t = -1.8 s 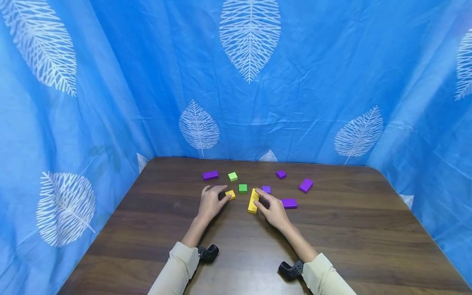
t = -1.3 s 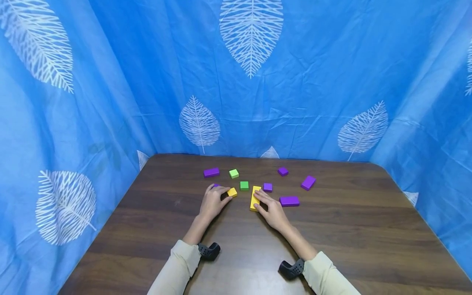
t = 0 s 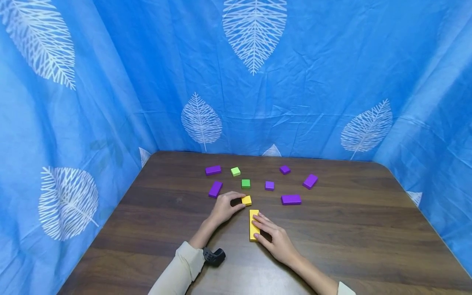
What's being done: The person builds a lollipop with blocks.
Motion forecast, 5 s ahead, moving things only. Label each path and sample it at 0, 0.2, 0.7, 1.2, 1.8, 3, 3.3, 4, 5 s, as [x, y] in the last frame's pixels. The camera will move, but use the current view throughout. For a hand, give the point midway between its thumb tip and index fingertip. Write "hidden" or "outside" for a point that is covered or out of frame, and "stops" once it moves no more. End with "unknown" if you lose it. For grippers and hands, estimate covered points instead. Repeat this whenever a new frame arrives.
small yellow square block: [247, 201] [247, 201] [253, 203] [254, 204] stops
purple rectangular block: [215, 189] [215, 189] [215, 189] [215, 189] [215, 189] [215, 189] [217, 189] [233, 195] [254, 200]
left hand: [247, 201] [247, 201] [251, 202] [253, 202] [254, 203] [217, 187] [217, 191] [230, 197] [249, 200]

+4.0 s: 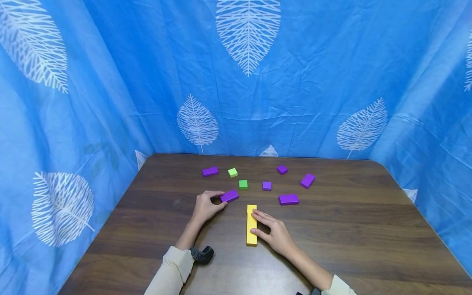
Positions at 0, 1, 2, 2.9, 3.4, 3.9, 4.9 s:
purple rectangular block: [229, 197] [250, 201] stops
left hand: [226, 198] [246, 200] [247, 201] [242, 181] [243, 184] [245, 188] [247, 191]

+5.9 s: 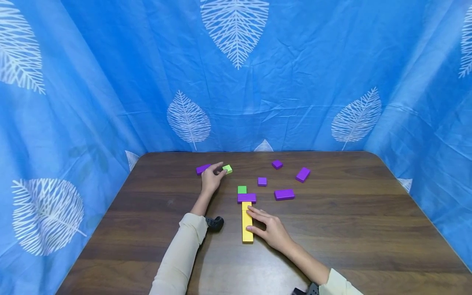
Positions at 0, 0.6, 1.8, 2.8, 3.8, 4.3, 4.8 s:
light green square block: [228, 169] [228, 170] [252, 187] stops
left hand: [226, 167] [227, 170] [251, 187] [253, 188] [244, 180] [204, 164] [201, 170]

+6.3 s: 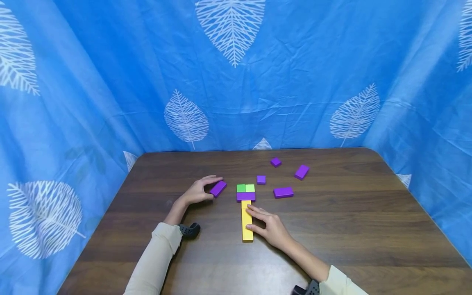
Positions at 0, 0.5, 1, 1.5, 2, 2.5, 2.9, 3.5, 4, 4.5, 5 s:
purple rectangular block: [218, 188] [226, 186] [230, 186] stops
left hand: [219, 188] [227, 186] stops

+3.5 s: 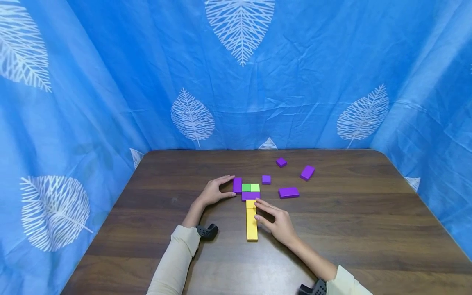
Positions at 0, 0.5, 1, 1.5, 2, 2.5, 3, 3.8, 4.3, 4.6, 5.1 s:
small light purple square block: [266, 179] [266, 179] [266, 179] [266, 180] [266, 180] [257, 173] [247, 178] stops
right hand: [256, 211] [270, 172] [273, 172] [270, 178] [270, 179] [260, 173] [250, 177] [249, 180] [250, 178] [260, 167] [285, 159]

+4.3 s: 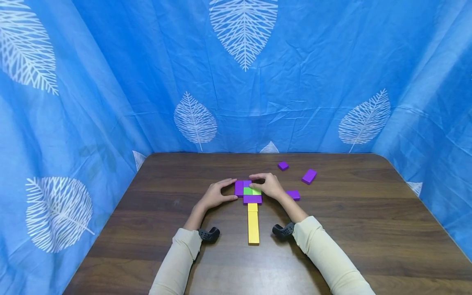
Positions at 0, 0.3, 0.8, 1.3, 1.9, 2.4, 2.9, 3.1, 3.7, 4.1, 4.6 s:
small dark purple square block: [283, 166] [283, 166] [283, 166] [282, 165] [271, 166] [258, 181] stops
right hand: [251, 181] [262, 170] [286, 162] [286, 165] [274, 167] [260, 181] [260, 180] [259, 181] [259, 181] [272, 180] [293, 191]

